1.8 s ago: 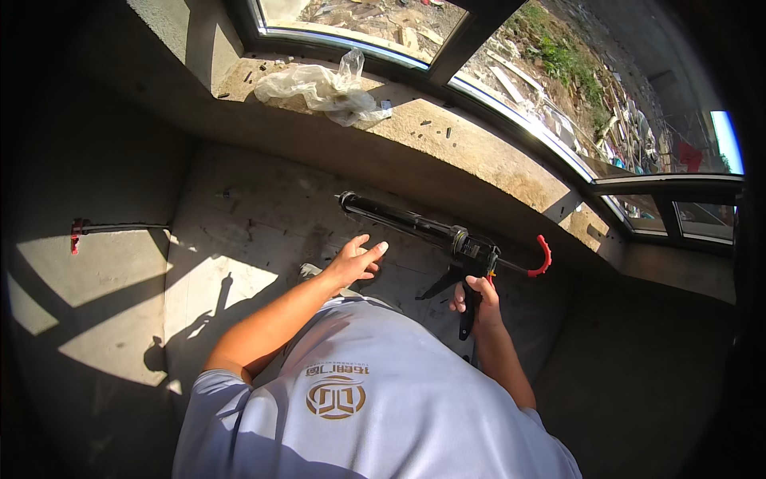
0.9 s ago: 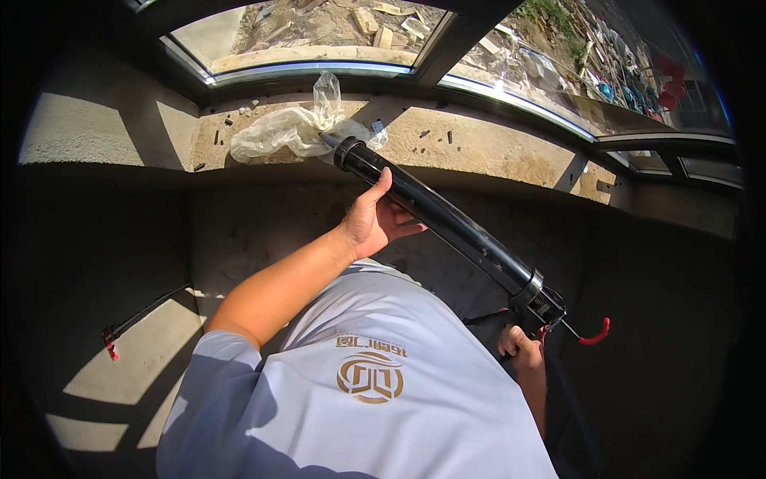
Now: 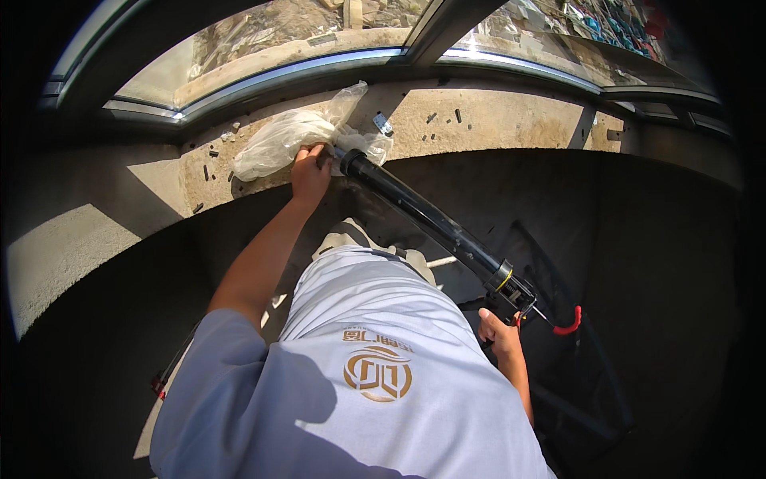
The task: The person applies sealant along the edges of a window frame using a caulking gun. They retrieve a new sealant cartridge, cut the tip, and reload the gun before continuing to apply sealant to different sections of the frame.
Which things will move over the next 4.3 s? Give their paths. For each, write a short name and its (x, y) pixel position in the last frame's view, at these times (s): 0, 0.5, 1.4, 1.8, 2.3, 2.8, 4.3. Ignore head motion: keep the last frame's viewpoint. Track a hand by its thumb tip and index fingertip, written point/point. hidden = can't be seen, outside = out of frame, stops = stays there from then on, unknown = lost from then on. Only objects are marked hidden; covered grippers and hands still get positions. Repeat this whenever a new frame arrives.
black caulking gun with red hook: (445, 231) (443, 252) (472, 244) (464, 239) (456, 244) (463, 248) (541, 217)
crumpled white plastic bag: (302, 138) (322, 126) (320, 125) (321, 125) (336, 121) (333, 123) (344, 131)
left hand: (330, 160)/(324, 146) (329, 161)/(339, 147) (333, 160)/(340, 151) (332, 159)/(338, 149) (350, 161)/(358, 152) (348, 161)/(355, 154) (508, 131)/(502, 140)
right hand: (482, 312)/(488, 308) (489, 323)/(494, 305) (500, 328)/(507, 337) (508, 305)/(505, 316) (496, 303)/(490, 318) (500, 311)/(497, 323) (550, 281)/(551, 269)

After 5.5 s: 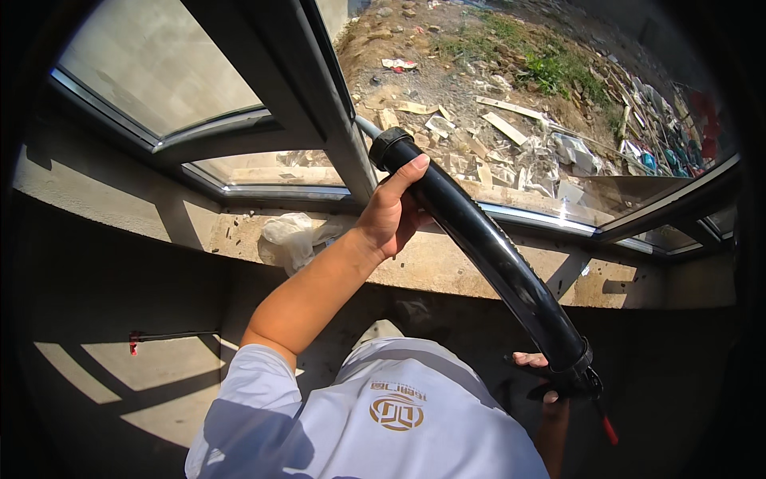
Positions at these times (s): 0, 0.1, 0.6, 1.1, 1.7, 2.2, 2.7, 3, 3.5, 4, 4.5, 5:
black caulking gun with red hook: (503, 266) (498, 254) (493, 238) (491, 236) (489, 237) (477, 249) (470, 269) (462, 276) (453, 284) (453, 287) (445, 294) (412, 294)
left hand: (421, 161)/(439, 176) (416, 151)/(435, 166) (411, 141)/(435, 159) (412, 144)/(438, 158) (411, 145)/(437, 159) (413, 167)/(434, 177) (414, 194)/(429, 199) (414, 206)/(428, 214) (412, 221)/(419, 227) (411, 225)/(419, 232) (410, 215)/(416, 231) (397, 210)/(410, 226)
right hand: (552, 405)/(531, 362) (555, 403)/(532, 358) (563, 395)/(544, 353) (563, 384)/(541, 349) (567, 382)/(541, 346) (549, 380)/(526, 347) (518, 366)/(516, 344) (503, 357)/(506, 338) (485, 349)/(486, 344) (482, 346)/(483, 340) (473, 365)/(487, 334) (447, 372)/(460, 335)

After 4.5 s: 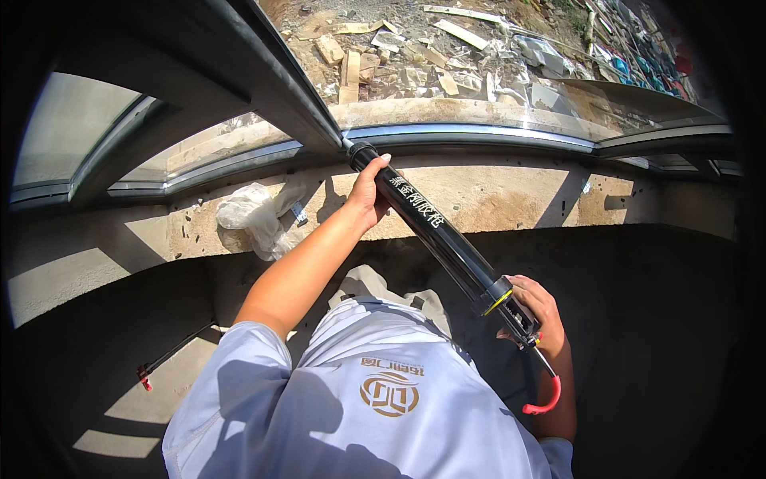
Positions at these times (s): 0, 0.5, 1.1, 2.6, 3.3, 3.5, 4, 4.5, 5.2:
black caulking gun with red hook: (452, 249) (419, 267) (467, 267) (612, 246) (626, 251) (627, 251) (616, 256) (587, 262) (566, 235)
left hand: (387, 155)/(397, 172) (370, 154)/(390, 170) (415, 149)/(435, 167) (572, 161)/(572, 173) (593, 166)/(590, 175) (596, 167)/(595, 179) (594, 171)/(594, 179) (590, 181)/(583, 186) (586, 174)/(581, 181)
right hand: (500, 327)/(509, 291) (485, 365)/(494, 321) (528, 362)/(547, 323) (657, 299)/(662, 302) (658, 300)/(665, 302) (640, 313)/(656, 300) (634, 347)/(608, 329) (569, 315)/(572, 299) (538, 281)/(524, 294)

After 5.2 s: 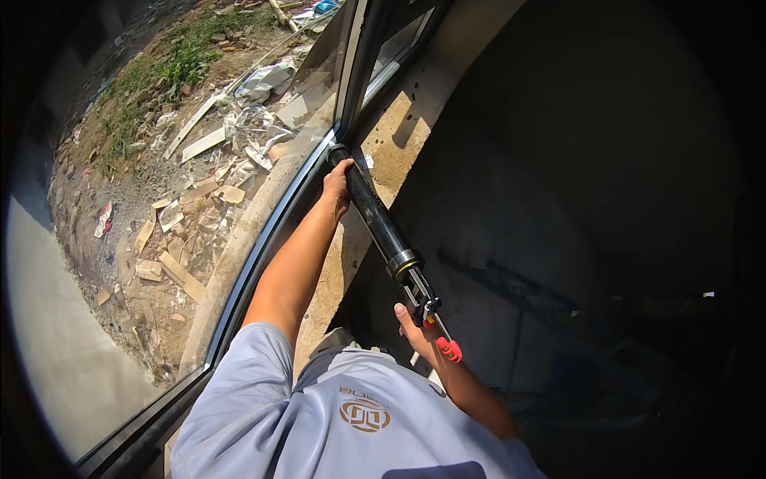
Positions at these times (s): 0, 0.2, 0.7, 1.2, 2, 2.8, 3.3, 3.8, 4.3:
black caulking gun with red hook: (385, 234) (405, 241) (441, 222) (441, 201) (438, 192) (422, 197) (403, 210) (388, 224) (376, 236)
left hand: (352, 161)/(356, 168) (362, 154)/(372, 166) (405, 88)/(417, 107) (407, 57)/(416, 76) (400, 47)/(410, 67) (397, 58)/(404, 79) (386, 96)/(387, 108) (376, 130)/(373, 136) (368, 156)/(363, 158)
right hand: (397, 307)/(403, 319) (418, 320)/(421, 320) (425, 339)/(442, 311) (425, 336)/(439, 297) (416, 336)/(422, 293) (400, 337)/(406, 304) (386, 325)/(394, 303) (383, 319)/(386, 307) (371, 317)/(379, 307)

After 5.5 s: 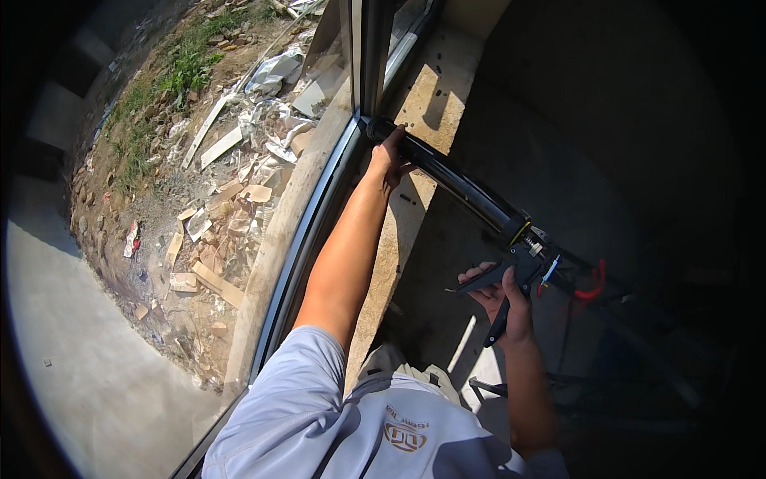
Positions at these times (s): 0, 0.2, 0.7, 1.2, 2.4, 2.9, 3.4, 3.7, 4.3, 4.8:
black caulking gun with red hook: (476, 200) (490, 170) (496, 150) (493, 173) (481, 212) (485, 307) (466, 316) (452, 344) (422, 454) outside
left hand: (402, 128)/(408, 138) (404, 115)/(413, 125) (403, 112)/(415, 121) (396, 128)/(409, 140) (382, 160)/(392, 171) (352, 288)/(371, 291) (344, 356)/(359, 346) (381, 416)/(387, 394) outside outside
right hand: (514, 268)/(484, 267) (556, 226)/(514, 242) (580, 192)/(538, 222) (580, 219)/(539, 252) (581, 261)/(539, 301) (638, 321)/(578, 323) (553, 329)/(540, 302) (522, 326)/(500, 306) (485, 414)/(453, 400) (428, 478)/(416, 466)

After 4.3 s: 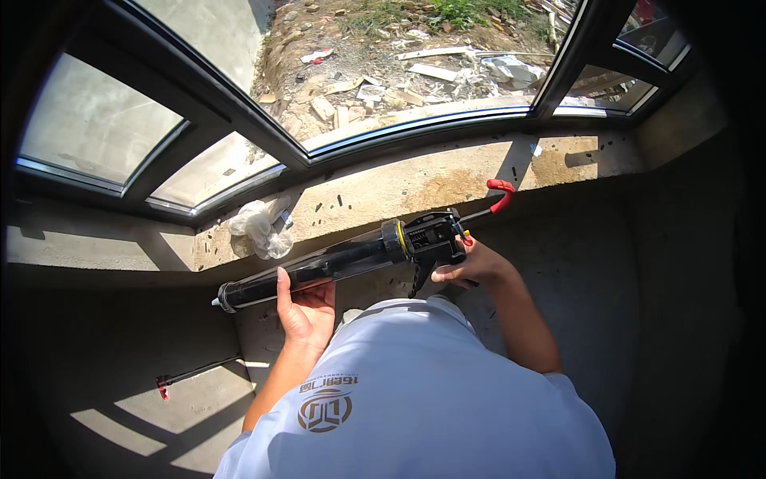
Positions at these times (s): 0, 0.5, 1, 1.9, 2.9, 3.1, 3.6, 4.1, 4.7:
black caulking gun with red hook: (359, 255) (256, 321) (301, 270) (385, 190) hidden hidden hidden hidden hidden
left hand: (277, 270)/(304, 263) (213, 331)/(232, 317) (240, 276)/(262, 277) (306, 213)/(330, 231) (245, 464)/(245, 441) outside outside outside outside
right hand: (432, 280)/(423, 255) (309, 326)/(317, 311) (379, 261)/(378, 283) (445, 198)/(464, 207) (218, 464)/(216, 464) (254, 470)/(261, 465) outside outside outside

